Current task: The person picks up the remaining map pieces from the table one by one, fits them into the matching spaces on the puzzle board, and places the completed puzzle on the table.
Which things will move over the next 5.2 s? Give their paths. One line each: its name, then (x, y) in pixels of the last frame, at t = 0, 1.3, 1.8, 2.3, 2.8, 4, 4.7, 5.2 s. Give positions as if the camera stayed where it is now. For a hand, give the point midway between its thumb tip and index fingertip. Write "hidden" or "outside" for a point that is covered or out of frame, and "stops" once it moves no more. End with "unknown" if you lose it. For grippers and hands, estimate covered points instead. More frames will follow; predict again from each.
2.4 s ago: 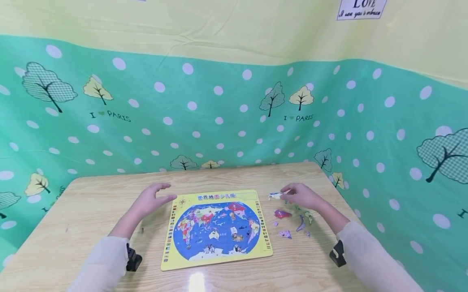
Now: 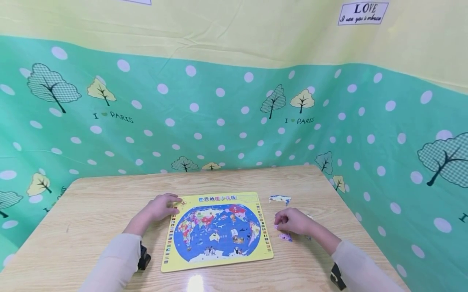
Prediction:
small pale purple map piece: (276, 226) (275, 225) (270, 221) (264, 215) (257, 212) (249, 209) (244, 208) (240, 208)
right hand: (274, 229) (273, 223) (269, 219) (262, 214) (255, 211) (246, 208) (241, 208) (238, 207)

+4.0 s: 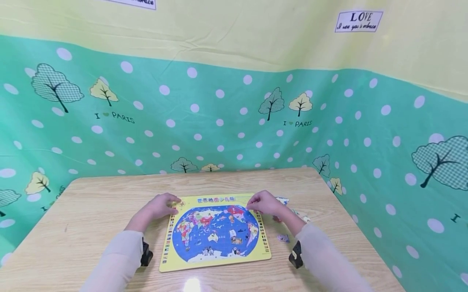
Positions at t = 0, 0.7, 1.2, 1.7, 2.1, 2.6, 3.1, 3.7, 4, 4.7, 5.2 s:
small pale purple map piece: (247, 209) (243, 209) (238, 209) (233, 210) (231, 210) (228, 211) (226, 211) stops
right hand: (244, 209) (240, 208) (237, 208) (232, 208) (229, 210) (226, 211) (224, 211) stops

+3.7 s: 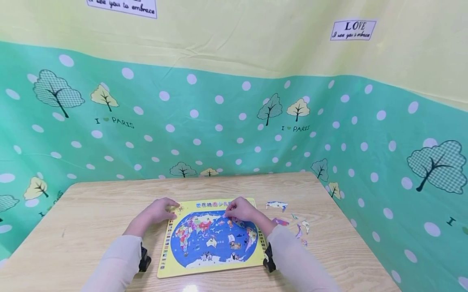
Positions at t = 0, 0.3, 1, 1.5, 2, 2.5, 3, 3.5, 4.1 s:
right hand: (222, 216) (221, 217) (221, 218) (221, 218) (221, 218) (228, 213) (238, 211) (250, 211) (263, 213)

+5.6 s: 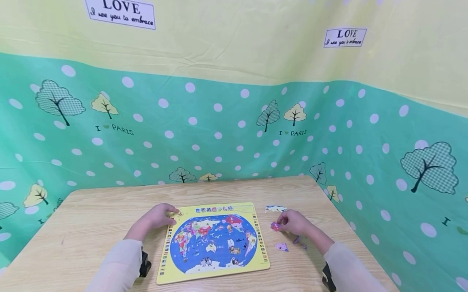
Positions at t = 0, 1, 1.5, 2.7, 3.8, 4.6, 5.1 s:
large pink-red map piece: (277, 226) (277, 225) (276, 224) (269, 219) (260, 216) (255, 215) (251, 215)
right hand: (276, 230) (277, 228) (276, 226) (268, 218) (259, 216) (253, 216) (249, 216)

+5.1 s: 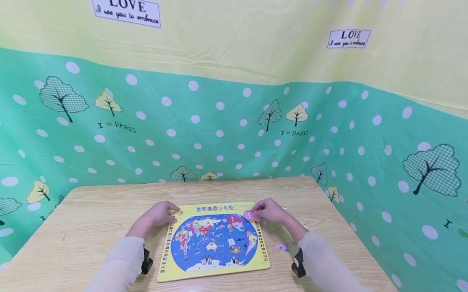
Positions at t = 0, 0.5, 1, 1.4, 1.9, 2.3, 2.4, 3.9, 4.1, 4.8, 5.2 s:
large pink-red map piece: (252, 215) (248, 215) (246, 216) (244, 217) (241, 218) (239, 218) (239, 218) (235, 219) stops
right hand: (250, 215) (247, 215) (245, 216) (242, 217) (239, 217) (238, 217) (237, 217) (232, 218) stops

